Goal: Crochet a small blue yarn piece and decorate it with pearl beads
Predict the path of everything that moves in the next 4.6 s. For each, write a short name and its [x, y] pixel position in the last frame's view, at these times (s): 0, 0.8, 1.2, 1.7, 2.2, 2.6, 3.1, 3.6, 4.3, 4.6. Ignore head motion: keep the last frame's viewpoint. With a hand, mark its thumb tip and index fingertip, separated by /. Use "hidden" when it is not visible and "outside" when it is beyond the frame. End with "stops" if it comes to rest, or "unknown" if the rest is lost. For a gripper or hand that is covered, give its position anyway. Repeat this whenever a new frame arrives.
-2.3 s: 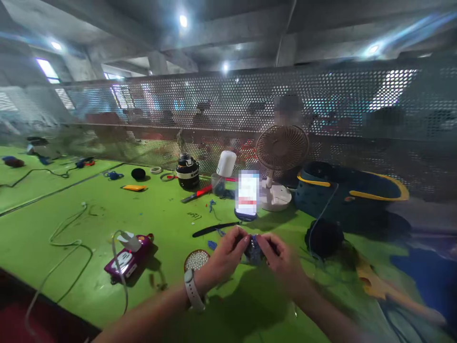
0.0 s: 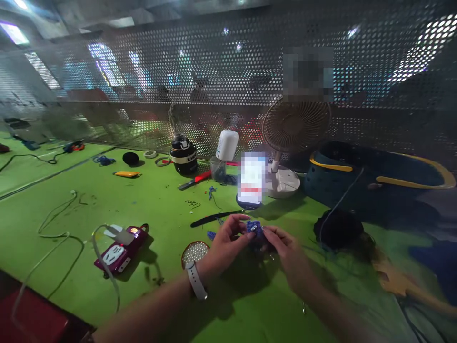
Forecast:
blue crochet piece with pearl loop: [253, 230] [259, 230] [255, 231] [258, 232] [268, 225] [273, 219] [262, 229] [258, 232] [260, 239] [256, 241]
blue crochet flower: hidden hidden [257, 250] [257, 250] [257, 246] [257, 235] [256, 243] [258, 245] [261, 250] [259, 252]
left hand: [255, 235]/[250, 221] [255, 231]/[255, 227] [251, 226]/[253, 231] [252, 230]/[253, 221] [255, 239]/[251, 227] [254, 231]/[251, 227] [255, 235]/[255, 230] [253, 234]/[256, 228] [260, 254]/[258, 223] [255, 252]/[256, 223]
right hand: [263, 227]/[261, 233] [264, 224]/[264, 230] [264, 227]/[264, 231] [265, 227]/[264, 233] [273, 218]/[277, 225] [281, 210]/[284, 218] [268, 222]/[271, 224] [264, 228]/[265, 229] [262, 229]/[258, 224] [261, 241]/[260, 239]

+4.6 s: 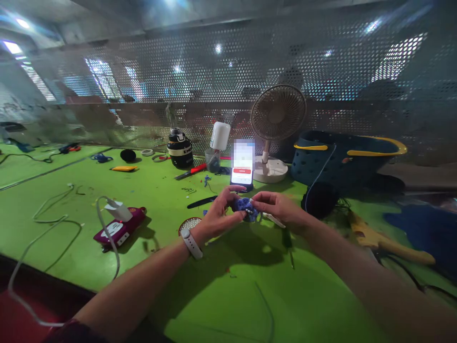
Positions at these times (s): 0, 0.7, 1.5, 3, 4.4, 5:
blue crochet piece with pearl loop: [246, 205] [246, 212] [252, 212] [243, 195] [253, 200] [256, 203]
blue crochet flower: [249, 214] [247, 223] [251, 223] [233, 197] [242, 200] [244, 210]
left hand: [245, 214]/[246, 191] [245, 221]/[253, 206] [252, 220]/[247, 207] [234, 203]/[242, 197] [253, 208]/[243, 189] [253, 219]/[246, 207]
right hand: [250, 203]/[251, 205] [247, 203]/[250, 211] [256, 219]/[255, 204] [260, 224]/[248, 227] [254, 198]/[249, 195] [258, 189]/[256, 198]

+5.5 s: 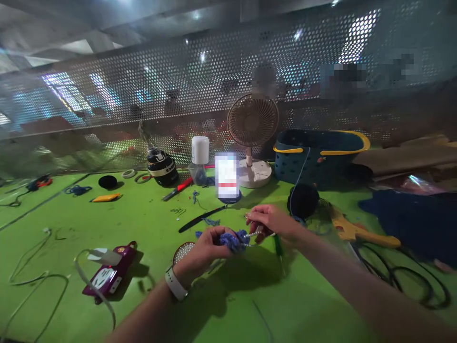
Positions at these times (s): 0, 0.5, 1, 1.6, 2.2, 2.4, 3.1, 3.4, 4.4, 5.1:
blue crochet piece with pearl loop: [243, 237] [228, 216] [232, 221] [230, 219] [240, 224] [242, 224] [236, 225] [238, 226] [226, 229] [225, 251]
blue crochet flower: [231, 242] [220, 229] [226, 235] [221, 228] [228, 229] [232, 232] [226, 231] [230, 234] [216, 234] [222, 262]
left hand: [238, 257]/[236, 243] [231, 235]/[223, 227] [236, 245]/[230, 235] [232, 236]/[227, 227] [233, 233]/[231, 227] [227, 227]/[234, 228] [220, 223]/[230, 222] [225, 228]/[233, 225] [218, 244]/[228, 241] [229, 270]/[216, 248]
right hand: [244, 216]/[249, 223] [243, 212]/[239, 235] [238, 217]/[241, 219] [240, 212]/[242, 217] [246, 204]/[243, 208] [246, 205]/[242, 207] [239, 211]/[237, 212] [240, 212]/[237, 213] [247, 225]/[242, 221] [224, 253]/[222, 256]

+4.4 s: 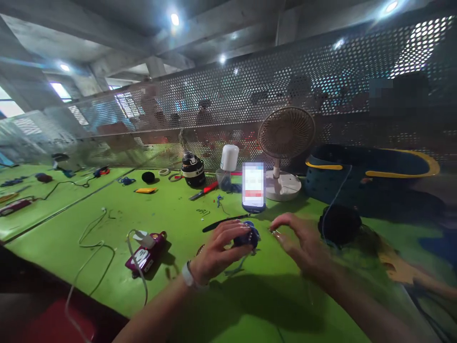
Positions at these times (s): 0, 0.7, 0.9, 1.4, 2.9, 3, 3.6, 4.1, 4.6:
blue crochet piece with pearl loop: [251, 236] [248, 258] [253, 281] [262, 313] [278, 300] stops
blue crochet flower: [243, 239] [245, 268] [250, 292] [254, 330] [260, 266] [260, 265] [251, 249] [257, 255] [265, 267]
small blue crochet leaf: [223, 238] [223, 238] [223, 238] [222, 239] [276, 264] [275, 267] [294, 291] stops
small blue crochet leaf: hidden hidden hidden hidden hidden hidden [328, 242] [339, 236] [313, 259]
left hand: [244, 250]/[255, 248] [252, 277]/[239, 253] [256, 306]/[244, 280] outside/[251, 315] [262, 275]/[263, 264] [260, 272]/[261, 261] [251, 249]/[246, 241] [255, 261]/[260, 254] [253, 263]/[258, 257]
right hand: [275, 237]/[269, 231] [248, 260]/[246, 262] [247, 269]/[247, 270] [227, 237]/[230, 234] [284, 269]/[276, 259] [284, 271]/[276, 262] [336, 247]/[342, 252] [347, 242]/[347, 243] [317, 269]/[310, 260]

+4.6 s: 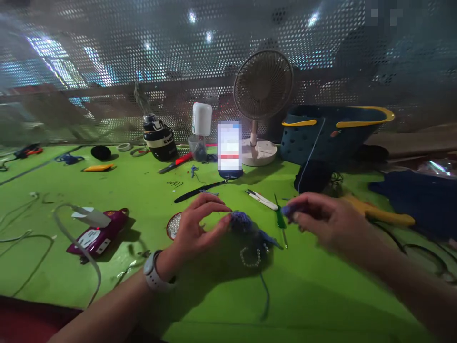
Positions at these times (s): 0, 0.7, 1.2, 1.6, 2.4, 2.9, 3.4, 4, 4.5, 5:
blue crochet piece with pearl loop: [253, 251] [253, 251] [253, 251] [253, 251] [253, 251] [253, 251] [253, 251] [253, 251] [253, 251] [263, 241]
small blue crochet leaf: [287, 211] [254, 238] [262, 234] [261, 234] [261, 234] [261, 234] [261, 234] [261, 234] hidden hidden
yellow hot glue gun: [371, 212] [371, 212] [371, 212] [371, 212] [366, 210] [358, 202] [347, 188] [262, 198] [282, 203] [283, 207]
left hand: [229, 220]/[234, 213] [250, 229]/[247, 239] [250, 233]/[249, 242] [233, 221]/[230, 227] [237, 225]/[228, 232] [232, 219]/[225, 228] [231, 220]/[227, 219] [234, 224]/[232, 222] [239, 238]/[238, 232] [253, 246]/[259, 248]
right hand: [292, 215]/[285, 209] [261, 238]/[252, 218] [273, 233]/[253, 222] [283, 216]/[271, 216] [406, 233]/[373, 205] unknown

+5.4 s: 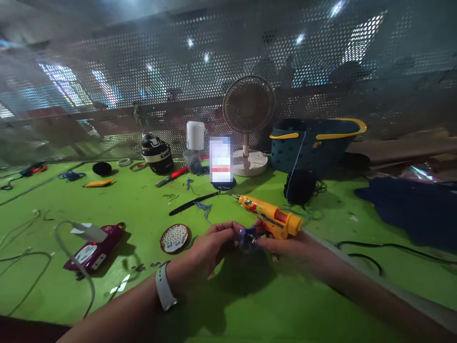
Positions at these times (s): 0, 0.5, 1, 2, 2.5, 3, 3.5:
blue crochet piece with pearl loop: [248, 239] [251, 238] [249, 238] [251, 236] [251, 236] [234, 204] [245, 229]
yellow hot glue gun: [271, 216] [274, 216] [275, 215] [277, 211] [281, 210] [278, 207] [279, 205]
left hand: [243, 235]/[244, 234] [250, 242]/[250, 227] [249, 237]/[244, 227] [250, 238]/[241, 227] [250, 241]/[246, 224] [232, 205]/[232, 194] [232, 233]/[236, 234]

